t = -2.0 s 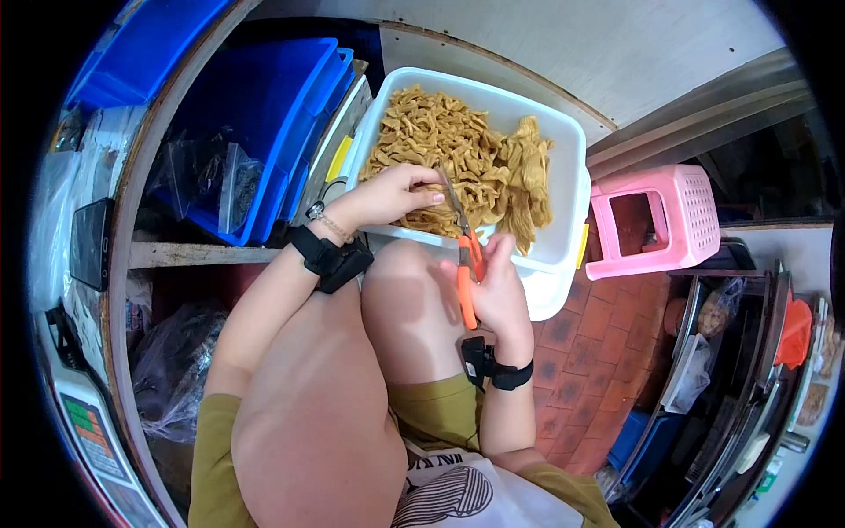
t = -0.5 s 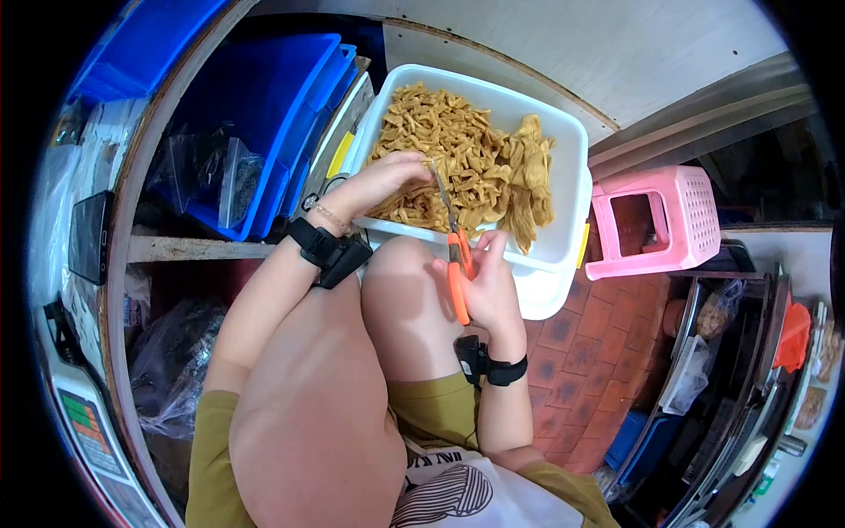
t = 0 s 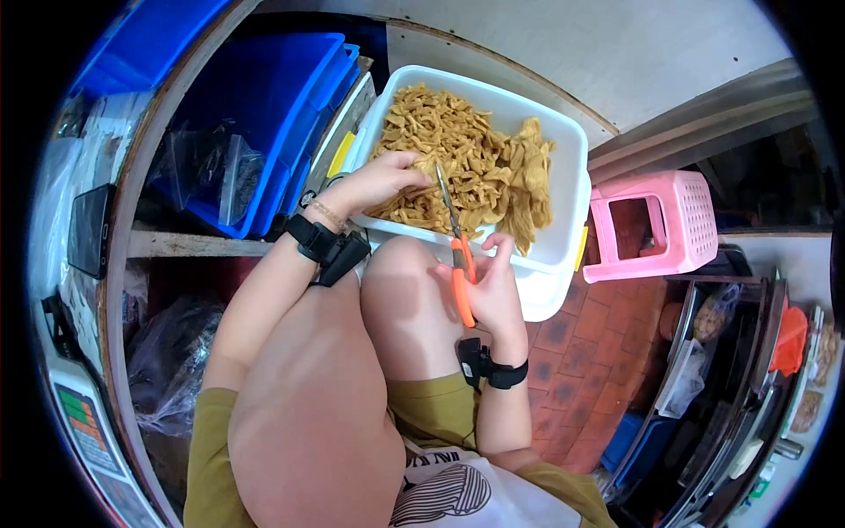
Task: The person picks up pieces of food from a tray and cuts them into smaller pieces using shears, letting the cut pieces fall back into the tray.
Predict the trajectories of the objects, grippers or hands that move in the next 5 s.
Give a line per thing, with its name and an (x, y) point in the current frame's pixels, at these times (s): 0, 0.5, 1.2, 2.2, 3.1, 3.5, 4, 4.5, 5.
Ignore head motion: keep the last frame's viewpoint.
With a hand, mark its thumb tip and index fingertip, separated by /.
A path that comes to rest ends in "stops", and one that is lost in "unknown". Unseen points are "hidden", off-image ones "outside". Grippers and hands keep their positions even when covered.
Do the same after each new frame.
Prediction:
tan strip of food: (424, 168) (425, 193) (426, 200) (423, 177) (417, 166) (425, 192) (419, 179) (423, 195) (424, 174)
left hand: (429, 175)/(436, 176) (434, 207)/(439, 200) (433, 212)/(435, 200) (430, 180)/(434, 177) (427, 169)/(431, 166) (433, 202)/(437, 199) (432, 189)/(431, 189) (436, 205)/(434, 203) (432, 180)/(433, 184)

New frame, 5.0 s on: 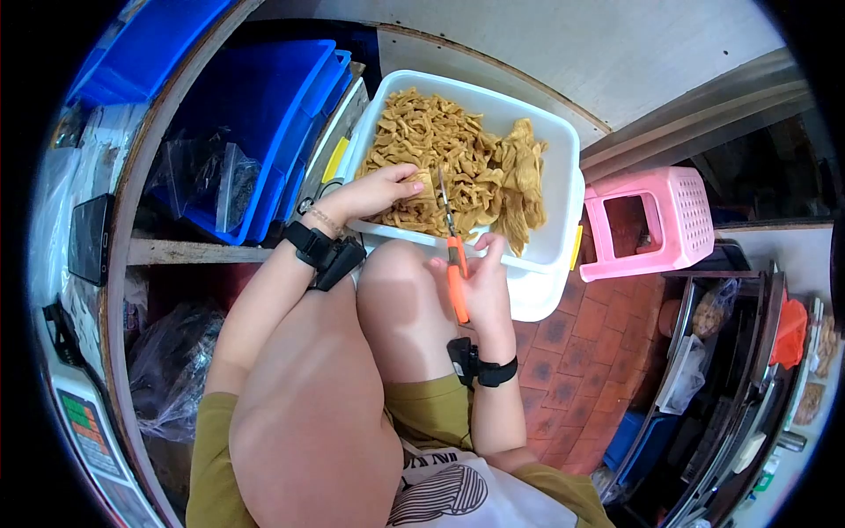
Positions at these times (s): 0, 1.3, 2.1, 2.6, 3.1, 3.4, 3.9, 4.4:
tan strip of food: (416, 178) (412, 184) (411, 201) (412, 184) (412, 204) (418, 194) (403, 167) (414, 171)
left hand: (424, 183)/(425, 187) (416, 193)/(420, 192) (425, 205)/(425, 211) (422, 188)/(429, 188) (425, 214)/(428, 213) (426, 202)/(430, 199) (408, 169)/(411, 165) (418, 177)/(425, 175)
right hand: (431, 260)/(479, 245) (424, 264)/(469, 244) (420, 271)/(472, 253) (424, 262)/(475, 250) (415, 264)/(470, 239) (426, 256)/(476, 247) (432, 270)/(483, 251) (422, 263)/(470, 247)

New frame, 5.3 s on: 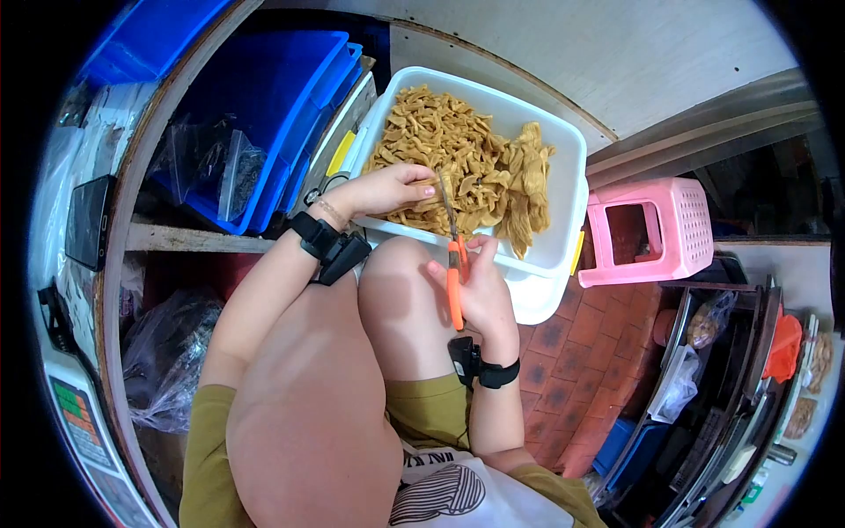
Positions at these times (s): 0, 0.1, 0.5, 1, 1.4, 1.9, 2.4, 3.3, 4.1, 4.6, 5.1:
tan strip of food: (425, 182) (427, 187) (428, 180) (436, 193) (435, 185) (432, 177) (433, 173) (430, 183) (433, 164) (439, 177) (442, 198)
left hand: (434, 186)/(437, 190) (438, 192)/(440, 194) (435, 191)/(438, 192) (444, 201)/(445, 200) (444, 197)/(444, 193) (438, 183)/(434, 176) (439, 183)/(436, 183) (438, 192)/(427, 170) (441, 171)/(443, 171) (448, 189)/(449, 181) (445, 212)/(444, 203)
right hand: (427, 264)/(473, 248) (426, 265)/(471, 248) (430, 267)/(477, 250) (429, 265)/(481, 243) (430, 264)/(482, 250) (433, 264)/(484, 253) (442, 255)/(490, 249) (429, 266)/(481, 242) (439, 267)/(494, 255) (439, 262)/(489, 254) (435, 263)/(483, 250)

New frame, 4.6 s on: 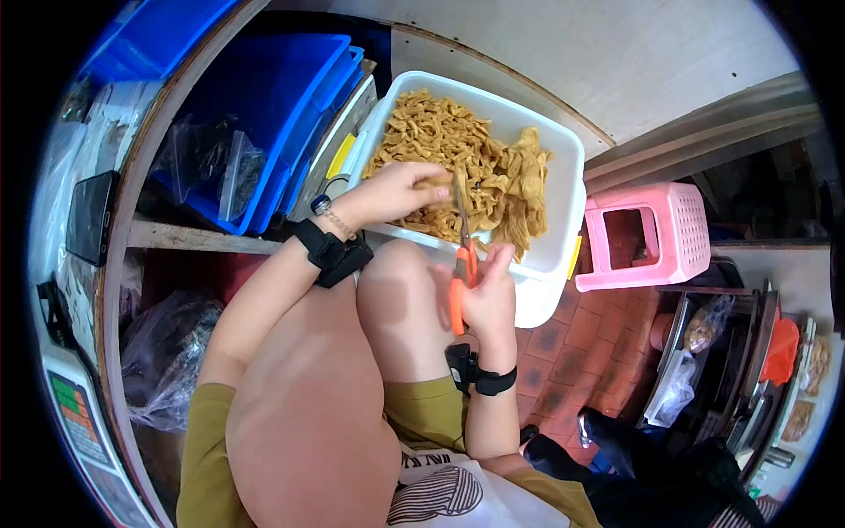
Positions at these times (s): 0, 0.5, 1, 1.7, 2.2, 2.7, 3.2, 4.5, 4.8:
tan strip of food: (438, 181) (441, 202) (439, 190) (435, 167) (438, 190) (442, 184) (443, 189) (435, 184) (439, 203)
left hand: (446, 193)/(447, 184) (443, 216)/(443, 207) (441, 203)/(443, 186) (443, 177)/(448, 163) (448, 203)/(449, 201) (453, 194)/(456, 192) (454, 198)/(451, 197) (442, 194)/(439, 192) (439, 216)/(435, 208)

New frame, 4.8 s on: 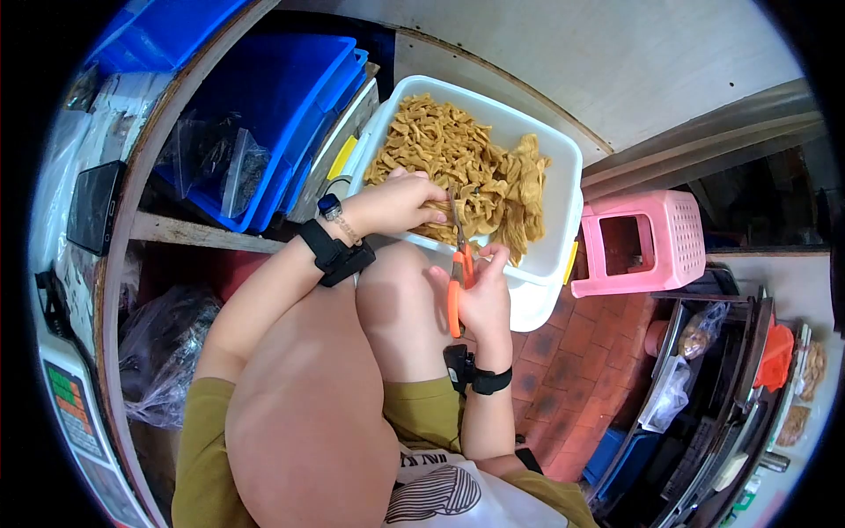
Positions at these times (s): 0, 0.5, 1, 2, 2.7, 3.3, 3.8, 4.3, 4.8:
tan strip of food: (440, 206) (437, 187) (430, 162) (444, 188) (443, 184) (438, 193) (443, 203) (441, 189) (450, 207)
left hand: (440, 219)/(436, 210) (440, 196)/(435, 184) (442, 170)/(440, 159) (454, 195)/(449, 193) (458, 194)/(456, 198) (454, 202)/(447, 205) (450, 218)/(449, 212) (448, 198)/(441, 186) (450, 219)/(444, 203)
right hand: (430, 268)/(482, 253) (442, 262)/(489, 260) (444, 277)/(495, 259) (434, 271)/(485, 257) (440, 265)/(488, 257) (451, 274)/(497, 263) (432, 272)/(483, 258) (436, 273)/(490, 267) (441, 270)/(493, 260)

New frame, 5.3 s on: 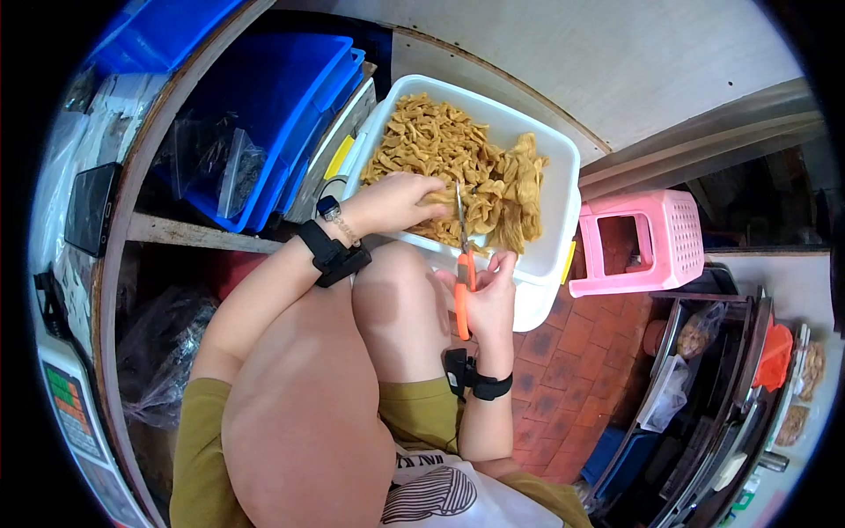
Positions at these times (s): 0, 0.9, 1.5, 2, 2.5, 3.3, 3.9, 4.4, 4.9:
tan strip of food: (440, 197) (440, 184) (443, 194) (441, 174) (449, 204) (447, 190) (454, 204) (448, 194) (442, 176)
left hand: (445, 208)/(437, 191) (450, 196)/(449, 184) (455, 208)/(452, 191) (452, 186)/(448, 169) (449, 214)/(451, 206) (446, 195)/(449, 181) (450, 212)/(454, 202) (447, 203)/(451, 190) (448, 185)/(444, 174)

